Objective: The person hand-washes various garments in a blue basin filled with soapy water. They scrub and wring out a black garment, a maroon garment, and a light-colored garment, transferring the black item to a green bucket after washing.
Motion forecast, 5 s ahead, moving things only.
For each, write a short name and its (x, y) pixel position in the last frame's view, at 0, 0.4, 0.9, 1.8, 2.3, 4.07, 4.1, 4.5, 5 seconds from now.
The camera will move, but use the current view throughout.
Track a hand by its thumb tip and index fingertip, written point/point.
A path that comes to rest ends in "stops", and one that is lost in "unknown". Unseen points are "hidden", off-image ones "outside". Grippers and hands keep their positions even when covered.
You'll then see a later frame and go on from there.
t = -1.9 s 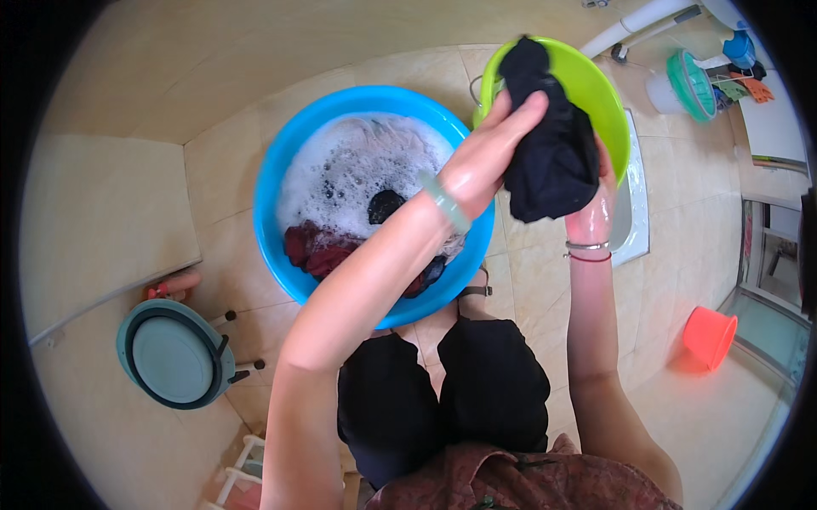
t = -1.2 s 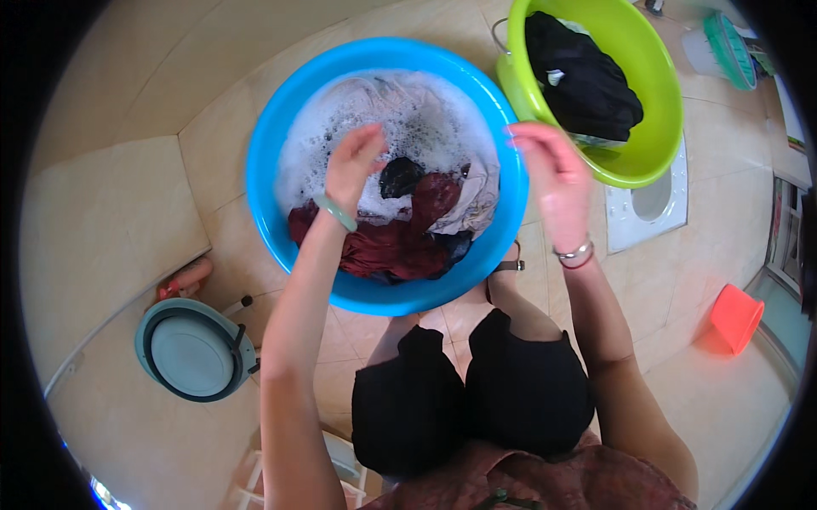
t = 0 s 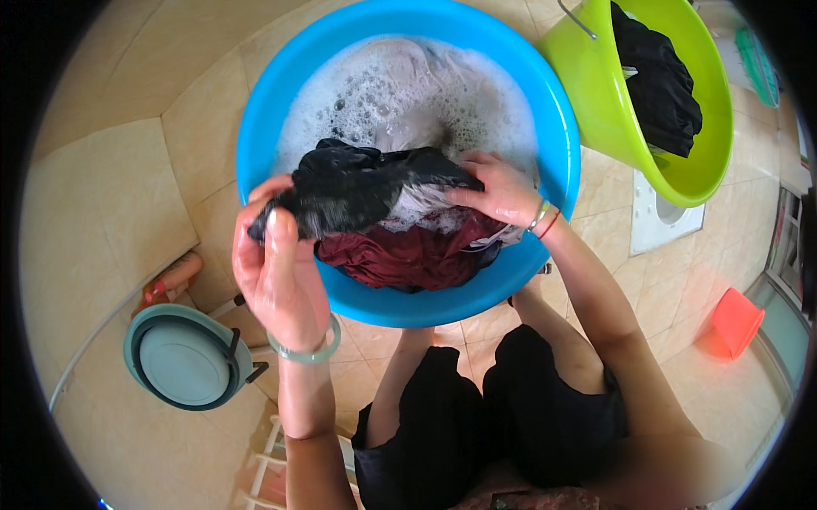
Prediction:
black padded garment: (364, 185) (390, 159) (404, 139) (389, 176) (389, 192) (408, 156) (406, 152) (408, 138) (402, 145)
left hand: (272, 208)/(282, 192) (274, 176)/(281, 168) (330, 140)/(308, 136) (324, 149)/(376, 119) (325, 160)/(400, 139) (351, 185)/(342, 145) (348, 182)/(340, 142) (401, 177)/(387, 154) (373, 143)/(379, 130)
right hand: (454, 192)/(456, 168) (473, 137)/(451, 147) (465, 124)/(465, 113) (384, 258)/(371, 214) (444, 156)/(437, 140) (469, 133)/(474, 125) (469, 133)/(474, 123) (458, 142)/(475, 158) (426, 151)/(451, 140)

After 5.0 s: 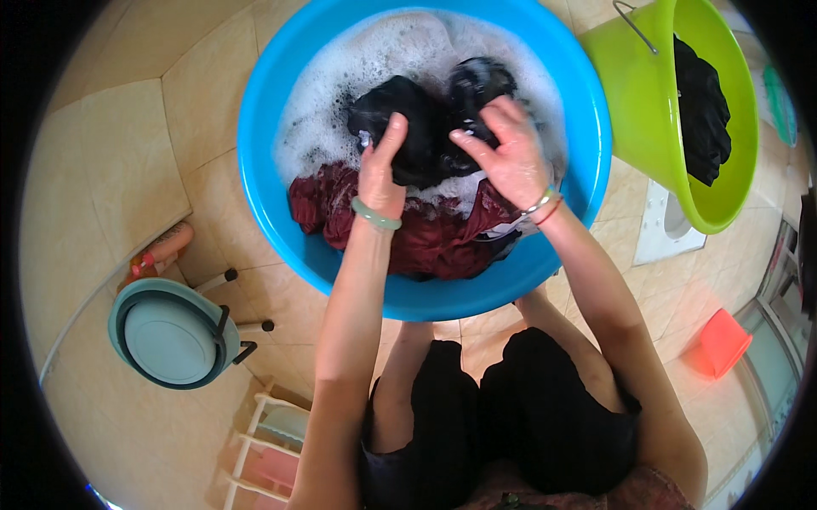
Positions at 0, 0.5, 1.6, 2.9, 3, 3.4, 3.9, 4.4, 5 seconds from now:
black padded garment: (434, 125) (461, 187) (462, 188) (457, 194) (460, 164) (461, 186) (456, 198) (445, 179) (453, 191)
left hand: (400, 120)/(405, 106) (423, 167)/(456, 166) (428, 167)/(455, 166) (421, 167)/(451, 166) (412, 173)/(446, 169) (427, 166)/(451, 169) (417, 172)/(447, 166) (378, 152)/(430, 140) (422, 167)/(442, 156)
right hand: (457, 136)/(483, 128) (430, 133)/(448, 137) (432, 133)/(444, 139) (429, 138)/(443, 150) (417, 191)/(439, 199) (432, 124)/(444, 131) (424, 153)/(440, 161) (425, 155)/(446, 160) (418, 137)/(434, 141)

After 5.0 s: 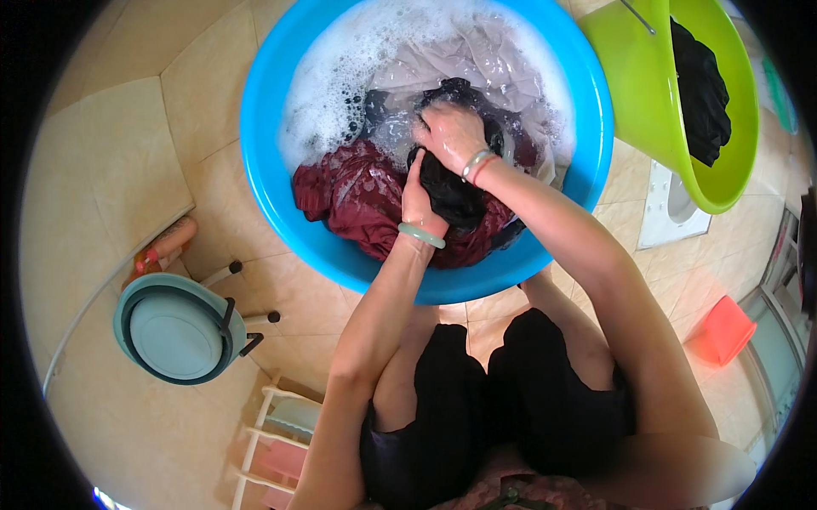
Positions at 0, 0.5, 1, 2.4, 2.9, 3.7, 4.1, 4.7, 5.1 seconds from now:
black padded garment: (453, 176) (457, 179) (448, 153) (449, 151) (448, 170) (455, 168) (455, 170) (449, 167) (465, 168)
left hand: (421, 153)/(441, 142) (421, 155)/(447, 147) (405, 170)/(433, 160) (410, 178)/(434, 165) (395, 150)/(438, 137) (409, 165)/(437, 150) (416, 156)/(442, 145) (411, 148)/(432, 138) (401, 158)/(432, 152)
right hand: (416, 124)/(433, 127) (421, 122)/(438, 129) (413, 188)/(433, 188) (411, 188)/(433, 191) (453, 137)/(465, 140) (425, 226)/(443, 222) (439, 108)/(447, 110) (454, 121)/(478, 116) (403, 159)/(423, 157)

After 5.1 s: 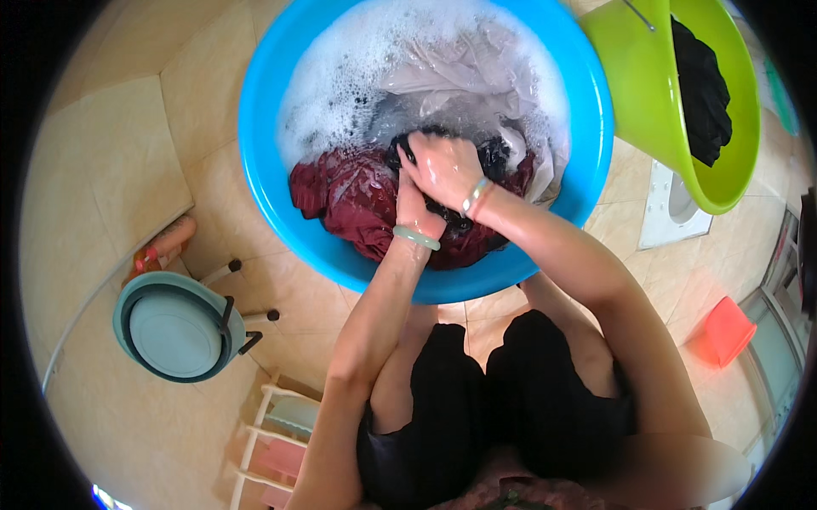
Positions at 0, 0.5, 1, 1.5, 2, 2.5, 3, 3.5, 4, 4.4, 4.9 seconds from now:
black padded garment: (466, 166) (452, 169) (459, 176) (458, 174) (457, 176) (450, 169) (460, 177) (453, 181) (429, 129) (423, 127) (421, 144)
left hand: (401, 155)/(433, 149) (404, 162)/(432, 154) (411, 154)/(438, 148) (424, 148)/(452, 151) (406, 155)/(434, 150) (398, 171)/(428, 161) (423, 154)/(451, 145) (420, 152)/(443, 142) (388, 116)/(394, 107) (362, 105)/(422, 93) (371, 122)/(421, 108)
right hand: (402, 156)/(423, 153) (426, 210)/(445, 207) (415, 160)/(434, 156) (429, 113)/(440, 113) (411, 160)/(431, 162) (410, 210)/(431, 207) (428, 113)/(443, 107) (412, 129)/(431, 134) (462, 106)/(489, 97) (398, 169)/(429, 157) (374, 201)/(393, 187)

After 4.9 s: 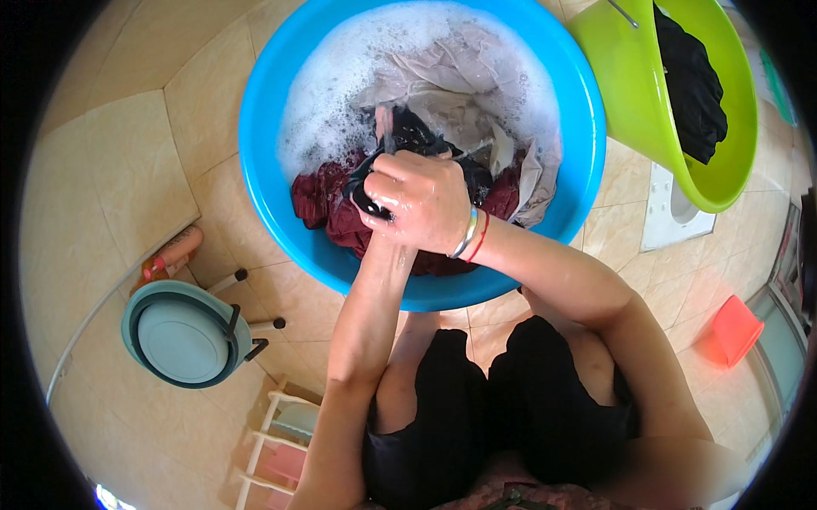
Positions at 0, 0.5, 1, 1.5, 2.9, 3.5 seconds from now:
black padded garment: (415, 156) (436, 144) (420, 147) (404, 167) (419, 184) (446, 213)
left hand: (368, 136)/(415, 121) (382, 122)/(410, 111) (373, 146)/(370, 141) (363, 175)/(389, 150) (424, 187)/(415, 172) (487, 289)/(496, 281)
right hand: (370, 212)/(386, 198) (440, 88)/(451, 90) (442, 111)/(455, 104) (420, 187)/(429, 151) (451, 139)/(432, 136) (417, 161)/(398, 190)

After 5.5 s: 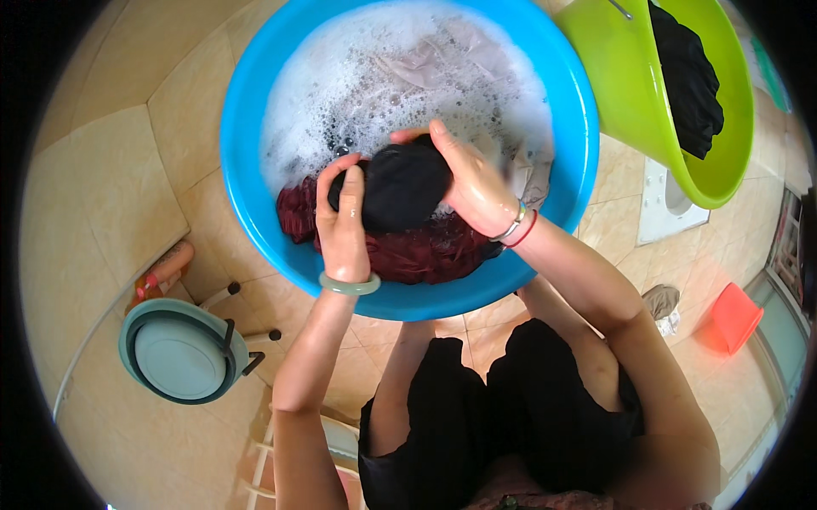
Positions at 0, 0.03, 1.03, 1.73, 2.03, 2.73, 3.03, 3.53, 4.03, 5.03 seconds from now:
black padded garment: (398, 186) (397, 184) (735, 153) (712, 96) (720, 112) stops
dark brown garment: hidden hidden hidden (635, 357) (635, 357) (629, 359) (652, 327) (637, 307) (629, 307) hidden
bunch of khaki and white clothes: (663, 307) (663, 307) (663, 307) (663, 307) (663, 307) (663, 307) (663, 307) (654, 310) (655, 296) (627, 292)
left hand: (363, 178)/(365, 161) (356, 179)/(363, 160) (774, 162)/(741, 54) (694, 130)/(721, 110) (720, 278)/(728, 263) (654, 300)/(639, 293) (655, 296)/(633, 284) (626, 291)/(620, 274) (640, 289)/(624, 265) (494, 292)/(496, 225)
right hand: (433, 131)/(399, 143) (431, 130)/(398, 138) (762, 179)/(764, 168) (736, 182)/(748, 157) (684, 259)/(698, 259) (608, 316)/(605, 321) (640, 314)/(639, 309) (620, 314)/(629, 316) (637, 313)/(630, 306) (623, 345)/(583, 313)

